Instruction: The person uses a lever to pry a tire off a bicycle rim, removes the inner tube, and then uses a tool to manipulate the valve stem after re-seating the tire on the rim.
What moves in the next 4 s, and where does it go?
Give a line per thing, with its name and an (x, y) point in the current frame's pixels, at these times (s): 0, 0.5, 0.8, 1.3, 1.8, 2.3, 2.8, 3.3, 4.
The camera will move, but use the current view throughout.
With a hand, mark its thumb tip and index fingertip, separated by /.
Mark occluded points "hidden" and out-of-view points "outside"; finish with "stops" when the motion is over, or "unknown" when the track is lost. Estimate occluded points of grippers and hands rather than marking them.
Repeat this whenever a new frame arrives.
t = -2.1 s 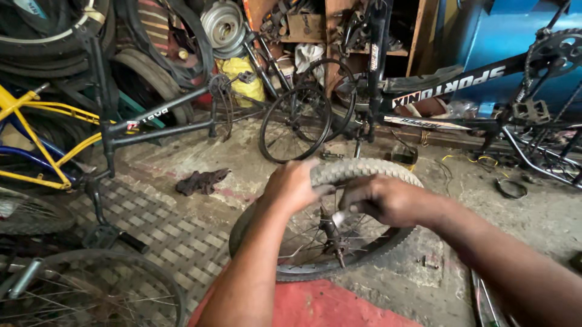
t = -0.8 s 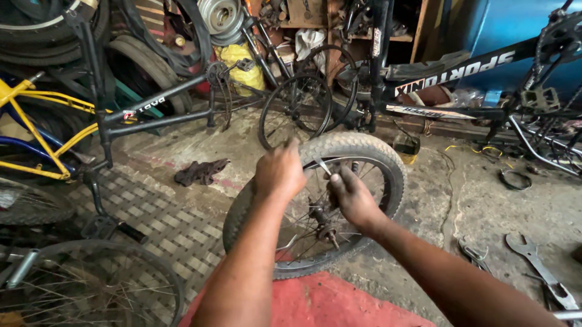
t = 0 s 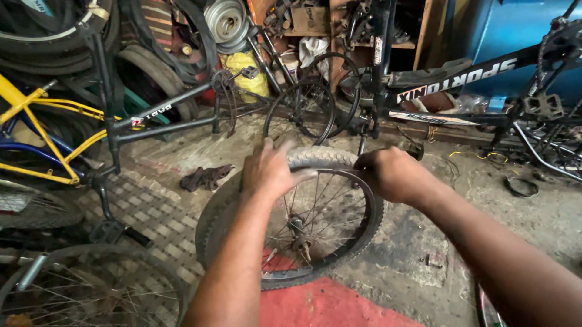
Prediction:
bicycle wheel with knobby tire: (291, 220) (290, 234) (291, 229) (294, 226) (318, 223) (316, 227) (316, 223) (313, 224) (318, 218)
metal tire lever: (353, 170) (341, 181) (335, 187) (325, 196) (342, 183) (361, 170) (349, 177) (339, 176) hidden
left hand: (314, 178)/(287, 144) (321, 182)/(309, 169) (319, 185)/(306, 170) (311, 190)/(311, 157) (322, 179)/(307, 153) (325, 183)/(310, 161) (312, 186)/(301, 154) (297, 186)/(296, 161) (312, 183)/(286, 153)
right hand: (362, 176)/(358, 170) (359, 179)/(359, 176) (347, 184)/(351, 190) (313, 208)/(312, 202) (326, 213)/(314, 200) (376, 171)/(382, 167) (358, 182)/(354, 185) (359, 181)/(353, 182) (323, 189)/(320, 186)

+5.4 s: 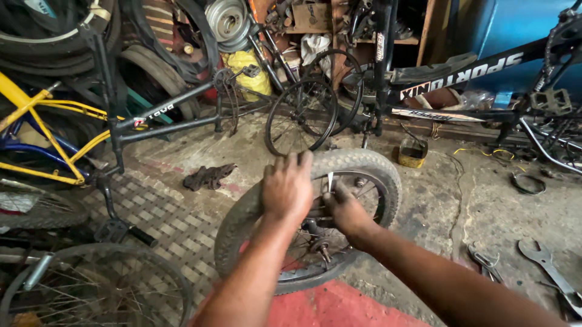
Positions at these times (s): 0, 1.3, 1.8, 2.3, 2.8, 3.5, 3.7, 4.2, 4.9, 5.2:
bicycle wheel with knobby tire: (309, 223) (324, 204) (325, 200) (320, 198) (307, 200) (304, 209) (303, 211) (300, 205) (273, 216) (282, 213)
metal tire lever: (330, 183) (348, 166) (332, 172) (318, 168) (344, 163) (332, 173) (325, 174) (309, 177) (333, 173) hidden
left hand: (302, 173)/(303, 153) (324, 184)/(307, 150) (310, 179)/(299, 149) (295, 179)/(284, 149) (290, 182)/(268, 144) (315, 181)/(307, 152) (317, 182)/(307, 155) (283, 162)/(287, 142) (277, 180)/(243, 146) (285, 164)/(289, 149)
right hand: (327, 194)/(323, 192) (362, 162)/(361, 162) (339, 179)/(341, 175) (342, 178)/(328, 168) (361, 169)/(357, 161) (345, 171)/(344, 168) (337, 174)/(344, 174) (310, 183)/(308, 181) (335, 177)/(331, 173) (343, 165)/(345, 163)

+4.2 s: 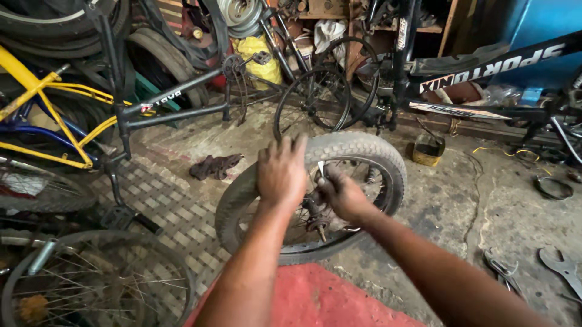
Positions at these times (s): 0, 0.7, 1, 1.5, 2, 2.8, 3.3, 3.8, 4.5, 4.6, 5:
bicycle wheel with knobby tire: (311, 200) (282, 209) (292, 208) (296, 206) (296, 211) (316, 203) (317, 204) (320, 207) (320, 205) (319, 203) (321, 195)
metal tire lever: (322, 171) (349, 168) hidden hidden hidden hidden hidden hidden (325, 213) (340, 225) (403, 274)
left hand: (296, 154)/(301, 134) (288, 172)/(255, 136) (297, 157)/(302, 141) (314, 178)/(292, 144) (321, 176)/(304, 149) (314, 171)/(320, 139) (329, 177)/(310, 130) (341, 176)/(328, 142) (314, 155)/(321, 135) (309, 156)/(317, 137) (302, 168)/(292, 138)
right hand: (322, 177)/(320, 175) (350, 172)/(345, 168) (359, 160)/(361, 158) (367, 154)/(365, 148) (349, 167)/(354, 167) (304, 224)/(297, 221) (364, 177)/(369, 180) (368, 168)/(366, 164) (334, 223)/(336, 220) (349, 224)/(352, 225) (368, 170)/(360, 167)

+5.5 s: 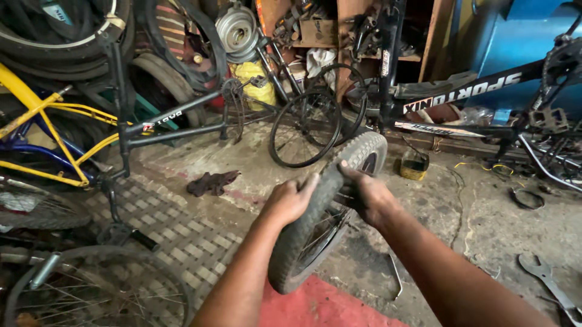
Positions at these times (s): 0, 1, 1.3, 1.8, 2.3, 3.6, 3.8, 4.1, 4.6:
bicycle wheel with knobby tire: (326, 212) (326, 222) (317, 219) (317, 207) (313, 204) (309, 206) (308, 205) (314, 204) (323, 201)
black rubber inner tube: hidden hidden hidden hidden (321, 189) (324, 182) (327, 182) (339, 196) (352, 184)
left hand: (316, 178)/(305, 175) (312, 193)/(314, 196) (293, 187)/(293, 187) (302, 173)/(301, 171) (298, 164)/(298, 161) (291, 159)/(291, 158) (285, 156)/(286, 153) (293, 151)/(296, 147) (311, 155)/(309, 150)
right hand: (340, 165)/(333, 169) (335, 184)/(324, 188) (328, 197)/(317, 198) (332, 191)/(322, 178) (328, 172)/(317, 165) (329, 152)/(321, 147) (331, 169)/(324, 163) (346, 202)/(341, 202) (378, 156)/(370, 160)

